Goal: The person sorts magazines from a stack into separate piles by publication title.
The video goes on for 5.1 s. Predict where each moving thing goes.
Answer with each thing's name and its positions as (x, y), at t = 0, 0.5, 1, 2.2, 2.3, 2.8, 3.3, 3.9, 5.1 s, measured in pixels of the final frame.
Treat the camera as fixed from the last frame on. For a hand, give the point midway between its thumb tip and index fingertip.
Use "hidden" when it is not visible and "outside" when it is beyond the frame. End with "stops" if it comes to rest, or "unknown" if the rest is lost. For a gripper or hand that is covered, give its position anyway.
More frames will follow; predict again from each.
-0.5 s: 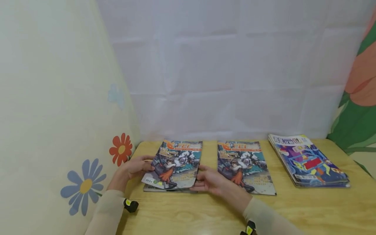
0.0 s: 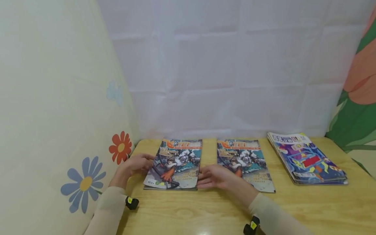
comic magazine with orange title: (243, 164) (243, 164) (243, 164) (243, 164) (243, 164) (243, 164) (243, 164) (244, 163) (239, 143)
left hand: (143, 161) (141, 164) (141, 164) (188, 151) (194, 151) (204, 159) (204, 162) (210, 162) (201, 146)
right hand: (188, 169) (193, 162) (211, 150) (253, 156) (255, 157) (253, 164) (251, 166) (252, 160) (251, 147)

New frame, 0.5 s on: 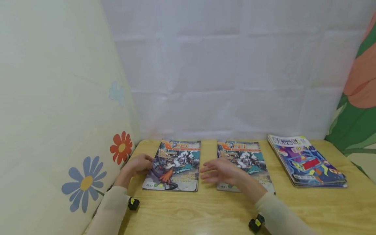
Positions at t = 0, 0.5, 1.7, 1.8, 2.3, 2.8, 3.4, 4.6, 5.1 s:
comic magazine with orange title: (244, 164) (244, 164) (244, 164) (244, 164) (244, 164) (243, 165) (245, 164) (239, 144) (233, 143)
left hand: (141, 164) (142, 164) (188, 151) (194, 152) (205, 160) (204, 163) (210, 164) (202, 147) (194, 148)
right hand: (193, 163) (211, 151) (254, 157) (255, 159) (253, 166) (251, 168) (252, 162) (251, 149) (245, 147)

